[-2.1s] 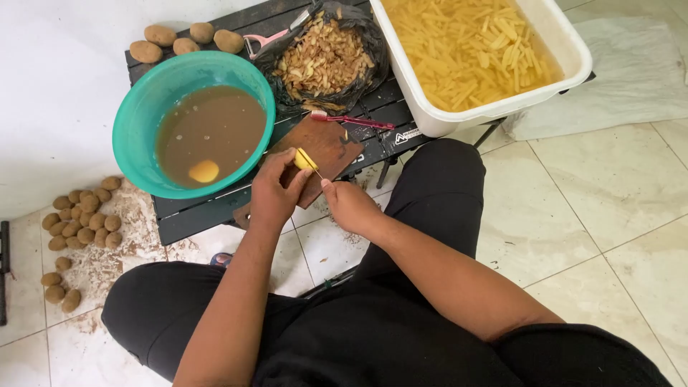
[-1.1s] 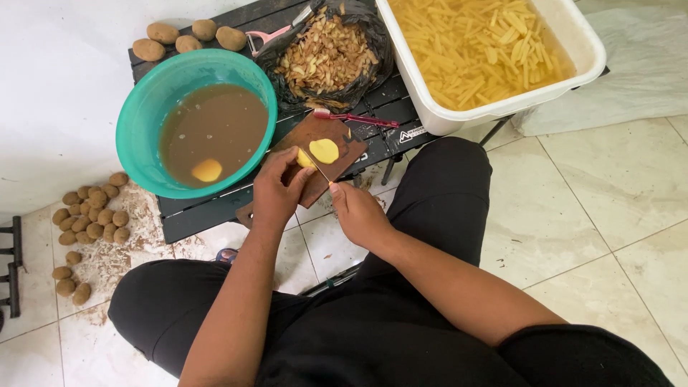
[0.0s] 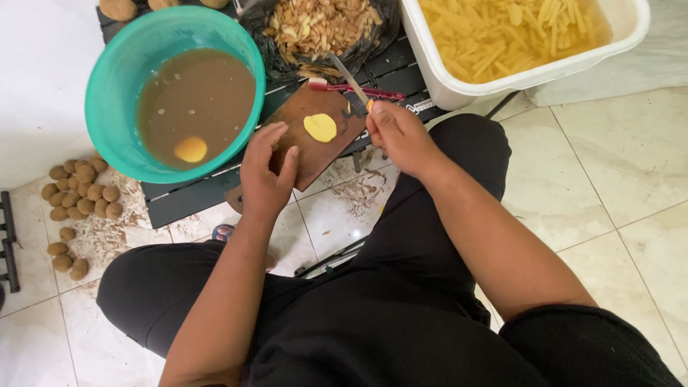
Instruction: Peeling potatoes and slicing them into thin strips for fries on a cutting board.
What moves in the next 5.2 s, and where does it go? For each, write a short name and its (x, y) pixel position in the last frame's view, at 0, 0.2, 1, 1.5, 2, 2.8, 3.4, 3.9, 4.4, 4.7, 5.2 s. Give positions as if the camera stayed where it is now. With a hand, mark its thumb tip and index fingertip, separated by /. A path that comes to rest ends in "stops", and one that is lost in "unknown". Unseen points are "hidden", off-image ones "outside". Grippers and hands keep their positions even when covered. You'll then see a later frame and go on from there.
small knife with orange handle: (363, 98) (346, 121) (324, 132) (317, 119) (326, 119) (337, 117) (337, 117) (337, 121) (337, 119) (347, 152) (351, 149)
peeled potato with a cut face: hidden hidden hidden hidden (545, 137) (248, 120) (221, 150) (221, 110) (221, 109) (209, 98) (276, 107)
left hand: (294, 147)/(287, 125) (303, 154)/(298, 137) (318, 154)/(309, 131) (317, 136)/(308, 113) (321, 137)/(308, 109) (268, 132)/(242, 104) (231, 129)/(222, 121) (219, 116)/(207, 116) (215, 111)/(206, 106) (208, 105)/(196, 93) (283, 119)/(284, 82)
right hand: (378, 102)/(373, 134) (346, 132)/(367, 142) (521, 150)/(498, 159) (488, 183)/(484, 181) (546, 135)/(570, 125) (326, 113)/(323, 96) (356, 88)/(354, 79) (349, 113)/(353, 108) (353, 126)/(355, 115) (365, 160)/(369, 155) (362, 164)/(358, 141)

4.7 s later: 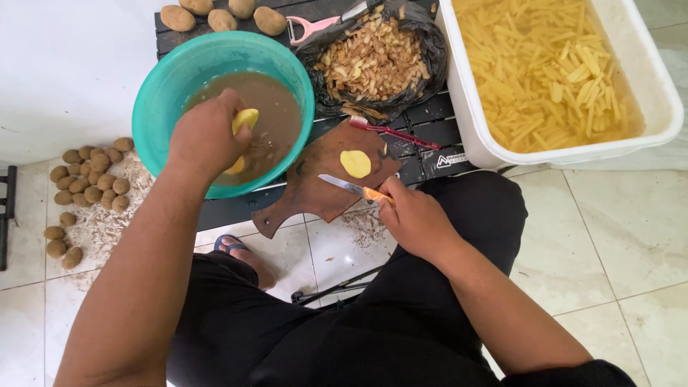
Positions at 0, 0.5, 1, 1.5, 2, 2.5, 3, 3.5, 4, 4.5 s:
small knife with orange handle: (364, 192) (369, 190) (367, 191) (361, 198) (361, 193) (354, 190) (346, 187) (345, 184) stops
peeled potato with a cut face: (245, 121) (313, 147) (327, 181) (328, 172) stops
left hand: (244, 129)/(235, 115) (318, 160)/(325, 126) (345, 190)/(328, 166) (344, 193)/(325, 154) (341, 186)/(326, 162) (343, 186)/(330, 164) (340, 183)/(329, 159) stops
right hand: (382, 205)/(386, 200) (378, 207)/(377, 185) (377, 207)/(379, 190) (369, 213)/(358, 188) (375, 210)/(360, 176) (374, 224)/(360, 190) (366, 226)/(354, 194) (363, 229)/(353, 197) (361, 230)/(352, 194) (358, 227)/(351, 192)

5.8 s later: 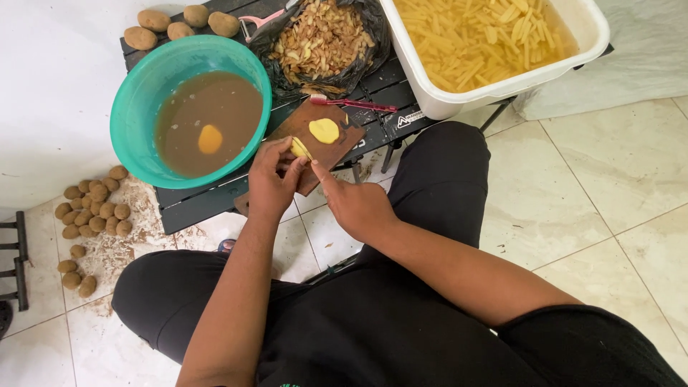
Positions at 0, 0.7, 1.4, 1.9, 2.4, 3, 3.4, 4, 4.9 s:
small knife with orange handle: (311, 159) (309, 158) (308, 157) (308, 158) (321, 142) (316, 167) (315, 169) (315, 171) (324, 172)
left hand: (304, 157)/(291, 139) (302, 158)/(289, 140) (301, 157)/(287, 140) (303, 158)/(290, 137) (304, 160)/(289, 138) (304, 162)/(290, 140) (304, 162)/(289, 140) (302, 164)/(288, 139) (287, 174)/(289, 163)
right hand: (330, 188)/(317, 163) (328, 188)/(318, 168) (330, 185)/(312, 162) (334, 186)/(315, 162) (339, 171)/(328, 141) (339, 198)/(322, 165) (340, 198)/(322, 168) (339, 200)/(320, 169) (352, 194)/(330, 167)

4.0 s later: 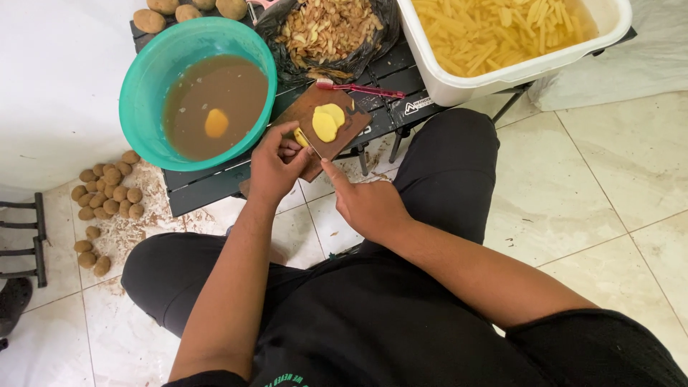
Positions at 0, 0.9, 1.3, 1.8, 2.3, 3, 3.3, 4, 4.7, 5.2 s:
small knife with orange handle: (321, 159) (331, 160) (349, 157) (352, 161) (338, 159) (338, 160) (338, 159) (327, 155) stops
peeled potato with a cut face: (301, 139) (307, 150) stops
left hand: (310, 153)/(296, 127) (294, 163)/(296, 152) (306, 166)/(308, 150) (301, 160)/(290, 144) (295, 157)/(282, 144) (297, 153)/(284, 145) (306, 156)/(292, 146) (300, 156)/(288, 144) (306, 160)/(294, 145) (295, 158)/(310, 139)
right hand: (345, 189)/(326, 157) (359, 184)/(337, 156) (382, 172)/(355, 147) (380, 178)/(355, 154) (368, 176)/(343, 153) (366, 179)/(339, 156) (366, 174)/(339, 153) (354, 174)/(326, 152) (356, 174)/(333, 151) (358, 174)/(334, 152)

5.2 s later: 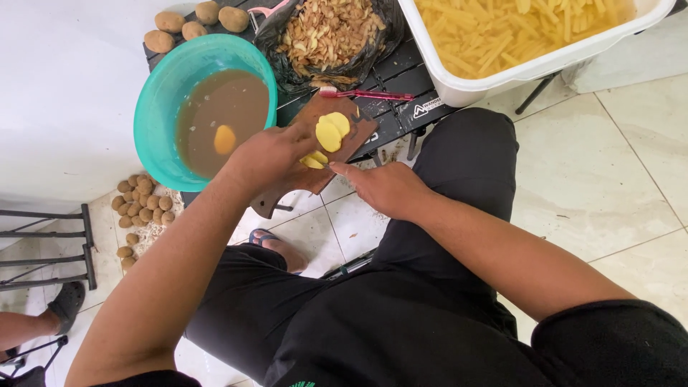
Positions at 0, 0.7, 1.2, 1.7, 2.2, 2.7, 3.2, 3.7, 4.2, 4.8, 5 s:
small knife with orange handle: (330, 167) (348, 157) (342, 168) (342, 163) (338, 164) (339, 164) (338, 165) (333, 164) (335, 159) (340, 158) (340, 157)
left hand: (297, 168)/(310, 148) (305, 165)/(293, 158) (307, 162)/(291, 157) (308, 164)/(293, 156) (311, 167)/(294, 158) (311, 167)/(296, 159) (310, 167)/(295, 158) (311, 164)/(294, 157) (311, 161)/(318, 149) (325, 161)/(317, 143) (326, 159)/(315, 148)
right hand: (360, 182)/(335, 160) (377, 171)/(350, 154) (364, 172)/(356, 174) (358, 170)/(367, 179) (357, 174)/(347, 166) (363, 175)/(340, 160) (363, 173)/(336, 156) (357, 174)/(331, 158) (364, 171)/(338, 153) (360, 167)/(342, 151) (360, 166)/(341, 149)

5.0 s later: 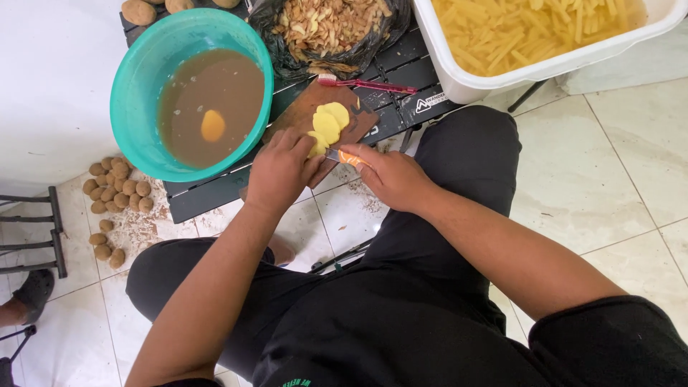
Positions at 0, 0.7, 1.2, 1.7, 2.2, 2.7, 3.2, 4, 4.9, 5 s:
small knife with orange handle: (340, 156) (342, 151) (343, 149) (336, 172) (317, 173) (321, 172) (316, 168) (317, 171) (321, 166) (322, 166)
peeled potato with a cut face: (315, 149) (310, 157) (303, 159) (302, 160) (305, 155) stops
left hand: (322, 156)/(312, 144) (303, 168)/(308, 153) (289, 174)/(289, 156) (307, 171)/(297, 162) (309, 168)/(305, 150) (301, 171)/(305, 150) (306, 164)/(298, 147) stops
right hand: (361, 168)/(341, 148) (363, 168)/(345, 144) (364, 168)/(346, 142) (352, 197)/(340, 166) (335, 205)/(322, 172) (337, 207)/(327, 172) (338, 203)/(323, 167) (338, 206)/(325, 170) (344, 201)/(327, 166) (346, 201)/(328, 166)

